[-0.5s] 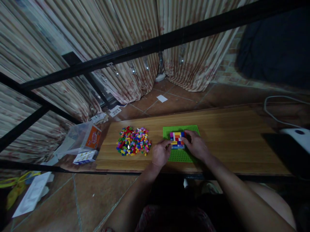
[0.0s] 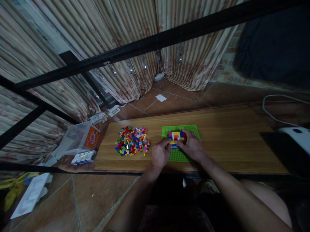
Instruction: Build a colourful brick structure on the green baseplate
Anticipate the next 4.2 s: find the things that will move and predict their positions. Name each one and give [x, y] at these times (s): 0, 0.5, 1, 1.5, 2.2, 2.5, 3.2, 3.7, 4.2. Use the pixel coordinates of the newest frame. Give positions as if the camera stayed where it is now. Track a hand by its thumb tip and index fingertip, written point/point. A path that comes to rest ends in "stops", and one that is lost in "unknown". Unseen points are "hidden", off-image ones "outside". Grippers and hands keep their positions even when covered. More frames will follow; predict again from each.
left hand: [170, 145]/[173, 142] [170, 142]/[170, 142] [170, 142]/[170, 142] [171, 142]/[171, 141] [173, 142]/[171, 142] [168, 147]/[169, 145] [120, 156]/[120, 152] [124, 151]/[124, 146] [135, 144]/[135, 139]
right hand: [176, 141]/[181, 130] [176, 140]/[181, 130] [176, 141]/[180, 131] [177, 141]/[180, 132] [176, 141]/[181, 132] [177, 145]/[181, 132] [177, 147]/[179, 135] stops

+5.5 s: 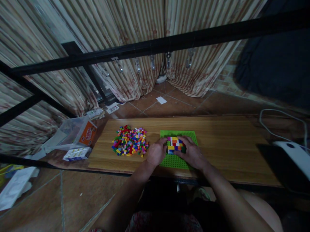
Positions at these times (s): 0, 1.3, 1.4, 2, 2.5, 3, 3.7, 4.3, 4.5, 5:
left hand: [165, 147]/[169, 141] [168, 141]/[165, 147] [168, 141]/[166, 147] [150, 151]/[149, 157] [127, 162]/[128, 160] [131, 159]/[130, 155] [132, 154]/[131, 149] [132, 154]/[132, 150] [133, 152]/[132, 149] [132, 151]/[131, 149]
right hand: [175, 151]/[176, 137] [175, 151]/[176, 137] [175, 151]/[176, 137] [180, 156]/[179, 138] stops

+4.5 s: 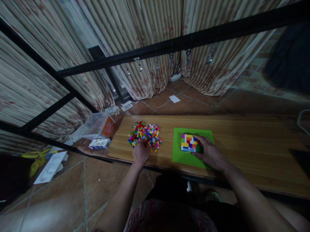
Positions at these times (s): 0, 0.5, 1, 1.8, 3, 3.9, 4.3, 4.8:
red brick: hidden hidden hidden hidden [139, 143] [139, 145] [132, 147] [160, 163]
left hand: [147, 146]/[147, 143] [147, 144]/[146, 143] [147, 143]/[146, 141] [144, 141]/[144, 142] [141, 146]/[142, 148] [139, 147]/[141, 151] [132, 149]/[134, 150] [158, 160]/[155, 168]
right hand: [194, 151]/[193, 136] [194, 151]/[193, 136] [194, 151]/[193, 136] [194, 141]/[193, 133] [144, 137]/[147, 141] [143, 141]/[145, 145] [152, 141]/[151, 139] [161, 165]/[156, 161]

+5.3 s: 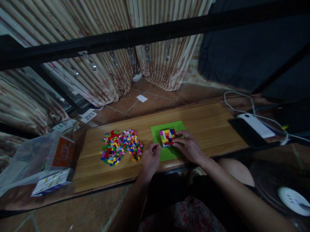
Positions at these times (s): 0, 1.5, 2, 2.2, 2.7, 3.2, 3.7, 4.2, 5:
long red brick: hidden hidden hidden hidden hidden hidden [103, 151] [175, 159] [169, 143]
left hand: [160, 146]/[161, 147] [166, 141]/[163, 142] [163, 144]/[160, 143] [135, 154]/[137, 151] [106, 158]/[108, 156] [107, 155]/[108, 152] [103, 153]/[103, 152] [173, 160]/[174, 163] [164, 144]/[164, 145]
right hand: [174, 144]/[172, 144] [174, 139]/[175, 139] [177, 140]/[178, 138] [187, 146]/[187, 145] [184, 162]/[184, 160] [186, 164]/[186, 161] [187, 162]/[186, 161] [176, 162]/[171, 157] [175, 143]/[174, 142]

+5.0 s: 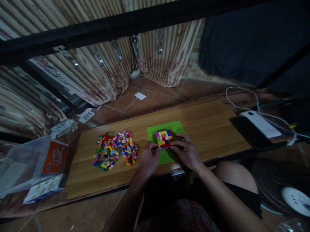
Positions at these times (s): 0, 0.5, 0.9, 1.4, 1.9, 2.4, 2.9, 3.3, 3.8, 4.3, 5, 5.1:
left hand: [160, 148]/[160, 148] [162, 146]/[159, 147] [162, 147]/[159, 147] [132, 191]/[133, 189] [107, 182]/[108, 178] [96, 176]/[98, 170] [100, 170]/[100, 167] [102, 172]/[105, 169] [111, 167]/[117, 167] [115, 166]/[117, 170] [123, 162]/[122, 162] [124, 163]/[121, 161]
right hand: [171, 146]/[170, 145] [171, 145]/[171, 143] [170, 146]/[172, 143] [186, 141]/[187, 138] [167, 152]/[166, 132] [167, 147]/[164, 133] stops

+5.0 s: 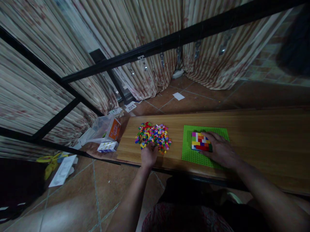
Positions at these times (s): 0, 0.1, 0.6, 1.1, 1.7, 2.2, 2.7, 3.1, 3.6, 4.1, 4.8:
small pink brick: hidden hidden hidden hidden hidden hidden hidden hidden hidden [157, 140] [193, 143]
left hand: [157, 147]/[156, 147] [157, 148]/[155, 146] [156, 144]/[157, 142] [156, 143]/[157, 141] [155, 144]/[157, 145] [154, 143]/[156, 142] [155, 142]/[154, 144] [156, 141]/[155, 146] [156, 141]/[156, 144] [161, 142]/[163, 141] [192, 148]/[195, 147]

